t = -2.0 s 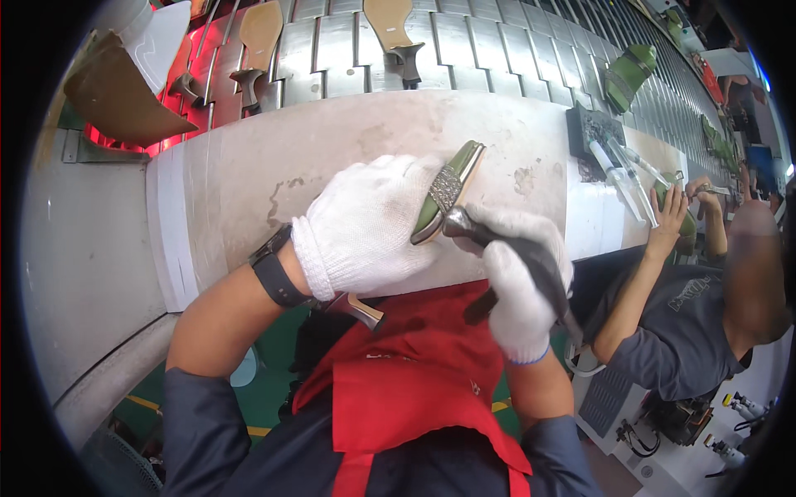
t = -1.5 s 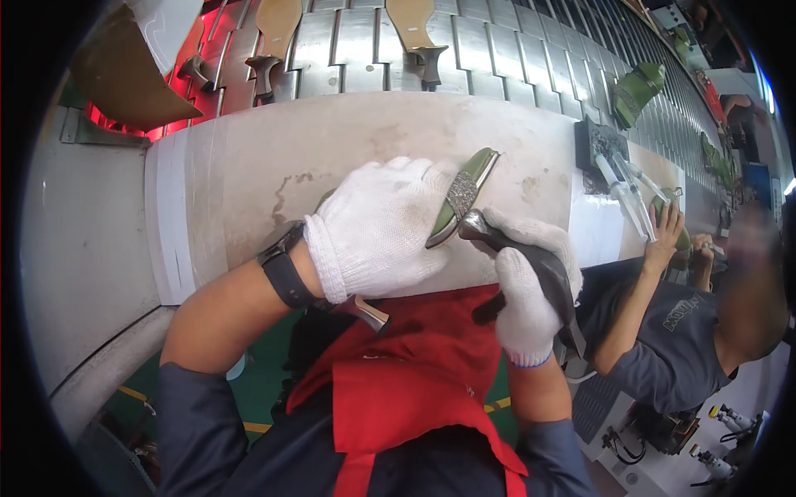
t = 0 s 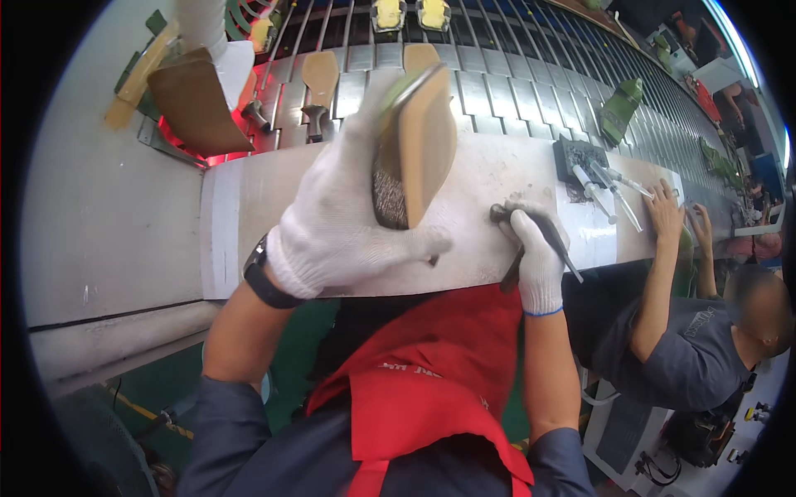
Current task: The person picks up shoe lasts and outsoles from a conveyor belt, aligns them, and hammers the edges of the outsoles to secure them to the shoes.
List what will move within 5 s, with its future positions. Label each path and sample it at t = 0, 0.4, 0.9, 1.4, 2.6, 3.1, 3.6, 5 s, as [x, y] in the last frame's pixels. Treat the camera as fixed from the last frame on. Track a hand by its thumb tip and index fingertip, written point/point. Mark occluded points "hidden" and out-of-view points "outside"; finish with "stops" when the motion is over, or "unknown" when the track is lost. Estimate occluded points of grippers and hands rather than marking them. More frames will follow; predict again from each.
green last with silver high-heeled shoe: [410, 155] [474, 207] [429, 276] [390, 250] [388, 253] [389, 259] [405, 266] [396, 263]
dark cobbler's hammer: [535, 226] [596, 330] [605, 299] [501, 325] [488, 385] [511, 291] [521, 272] [516, 279]
left hand: [433, 212]/[414, 92] [506, 240]/[506, 133] [485, 299]/[516, 245] [416, 303]/[413, 292] [414, 309]/[407, 301] [407, 315]/[406, 319] [415, 324]/[416, 326] [415, 315]/[415, 322]
right hand: [517, 209]/[514, 200] [561, 379]/[596, 292] [562, 343]/[571, 274] [469, 319]/[463, 297] [437, 379]/[432, 355] [458, 281]/[451, 262] [443, 253]/[443, 230] [442, 263]/[431, 250]

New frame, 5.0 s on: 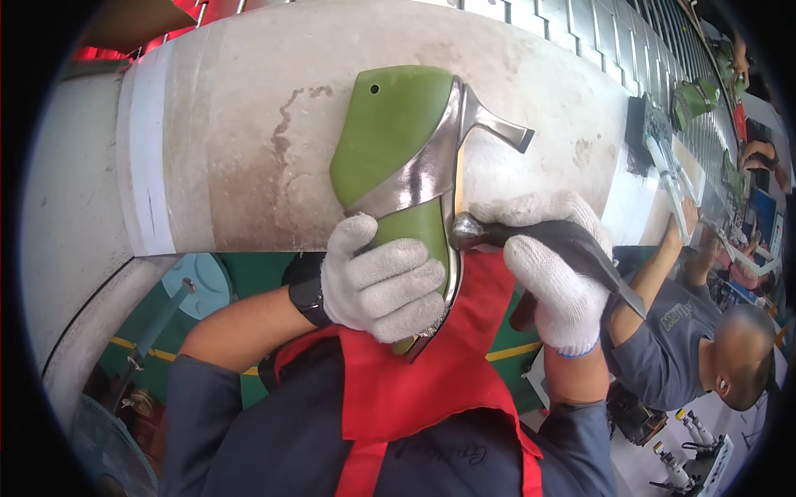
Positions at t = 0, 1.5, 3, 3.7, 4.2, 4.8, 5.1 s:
green last with silver high-heeled shoe: [404, 186] [413, 152] [632, 6] stops
dark cobbler's hammer: [553, 242] [507, 412] [577, 234] stops
green last with silver-strapped shoe upper: hidden hidden hidden hidden outside outside [266, 309]
tan outsole with silver heel: [558, 10] [558, 10] outside outside [502, 13] [458, 72] [445, 39]
left hand: [431, 276]/[436, 296] [429, 248]/[440, 258] outside unknown
right hand: [506, 241]/[491, 213] [504, 365]/[502, 346] [565, 29]/outside [482, 76]/[501, 40] [485, 78]/[491, 50] [484, 179]/[503, 121] [419, 72]/[397, 107]

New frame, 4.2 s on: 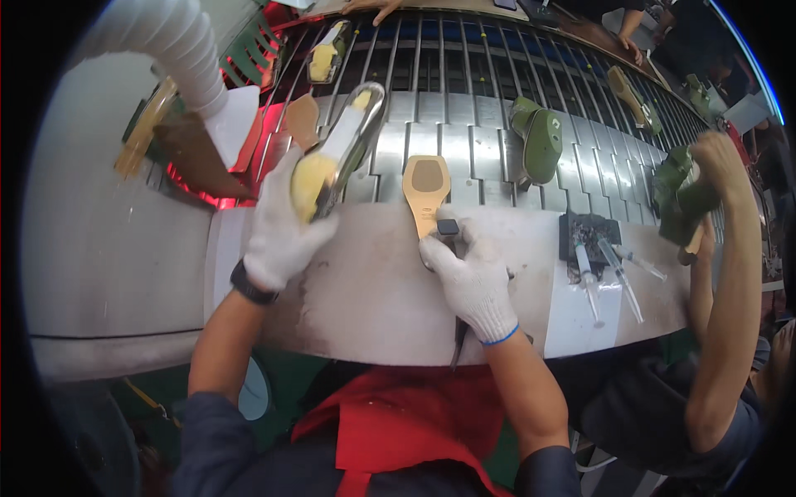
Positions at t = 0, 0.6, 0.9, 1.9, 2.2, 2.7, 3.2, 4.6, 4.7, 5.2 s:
green last with silver-strapped shoe upper: [336, 152] [251, 360] [284, 333] [258, 343] [221, 363] [203, 370] [161, 368] [224, 369] [184, 389] [75, 407]
tan outsole with silver heel: [428, 201] [386, 254] [386, 234] [408, 370] [416, 390] [342, 368] [300, 372] [332, 354] [301, 372] [232, 412]
left hand: [328, 206]/[302, 146] [313, 360]/[304, 353] [360, 369]/[359, 371] [343, 367]/[352, 365] [280, 323]/[292, 239] [260, 348]/[336, 247] [281, 411]/[325, 281] [263, 315]/[336, 207] [231, 320]/[305, 252] [187, 373]/[197, 347]
right hand: [422, 249]/[433, 226] [406, 311]/[421, 276] [378, 253]/[373, 272] [432, 418]/[438, 397] [413, 403]/[403, 396] [331, 394]/[328, 367] [325, 394]/[315, 377] [362, 346]/[347, 327] [346, 378]/[332, 355] [272, 422]/[283, 418]

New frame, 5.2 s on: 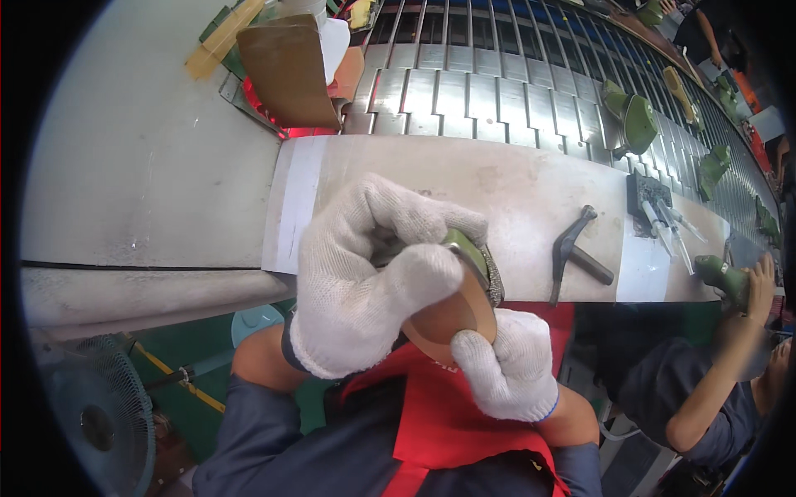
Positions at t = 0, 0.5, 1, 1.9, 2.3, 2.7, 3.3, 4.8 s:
green last with silver-strapped shoe upper: [473, 261] [443, 243] [523, 301] [460, 264] [443, 259] [436, 256] [423, 256] [469, 261]
tan outsole with silver heel: [448, 317] [408, 292] [498, 313] [484, 279] [469, 272] [462, 265] [444, 259] [501, 269]
left hand: [449, 251]/[425, 230] [413, 214]/[385, 176] [491, 229]/[495, 230] [484, 160]/[508, 185] [448, 149]/[498, 187] [444, 152]/[495, 188] [434, 144]/[458, 155] [518, 171]/[514, 160]
right hand: [447, 339]/[451, 336] [421, 314]/[445, 326] [481, 307]/[536, 210] [503, 259]/[504, 202] [505, 268]/[493, 225] [496, 259]/[484, 212] [496, 208]/[499, 214] [488, 217]/[505, 191]

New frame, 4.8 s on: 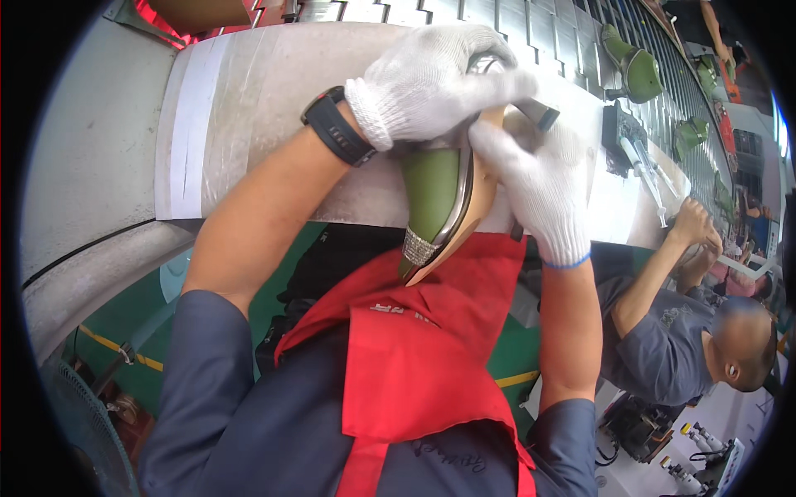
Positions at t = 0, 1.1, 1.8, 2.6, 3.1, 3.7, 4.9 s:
dark cobbler's hammer: [565, 157] [565, 157] [565, 157] [562, 201] [589, 178] [603, 101] [488, 267]
green last with silver-strapped shoe upper: [435, 180] [400, 158] [388, 163] [475, 142] [475, 143] [479, 142] [464, 140]
tan outsole with silver heel: [478, 193] [393, 203] [372, 224] [491, 154] [496, 141] [501, 143] [458, 180]
left hand: [515, 75]/[502, 63] [393, 231]/[379, 157] [403, 237]/[380, 172] [467, 169]/[500, 78] [463, 169]/[504, 81] [462, 176]/[499, 84] [439, 227]/[457, 102]
right hand: [468, 126]/[487, 98] [419, 201]/[432, 135] [413, 192]/[418, 141] [528, 178]/[537, 147] [543, 160]/[540, 135] [574, 81]/[552, 69] [440, 258]/[452, 219]

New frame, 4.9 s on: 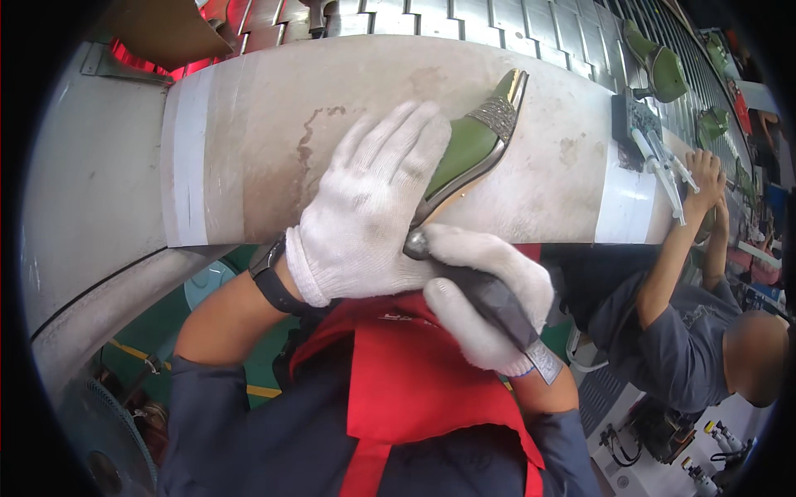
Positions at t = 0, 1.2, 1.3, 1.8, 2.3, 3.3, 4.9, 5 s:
dark cobbler's hammer: [485, 294] [560, 244] [605, 224] [582, 106] [691, 342] [522, 287] [533, 268] [535, 261]
green last with silver-strapped shoe upper: [458, 155] [458, 152] [468, 147] [461, 132] [544, 159] [387, 171] [383, 178] [383, 177]
tan outsole with silver heel: [454, 199] [456, 196] [470, 181] [482, 143] [585, 170] [439, 193] [434, 171] [433, 169]
left hand: [440, 247]/[445, 116] [445, 218]/[452, 99] [464, 197]/[466, 91] [481, 152]/[470, 73] [558, 211]/[632, 75] [440, 251]/[426, 228] [425, 254]/[424, 251] [426, 256]/[425, 254]
right hand: [439, 283]/[446, 244] [512, 222]/[519, 188] [549, 194]/[550, 164] [555, 77]/[539, 73] [636, 305]/[670, 228] [490, 267]/[480, 244] [494, 282]/[489, 243] [497, 273]/[490, 238]

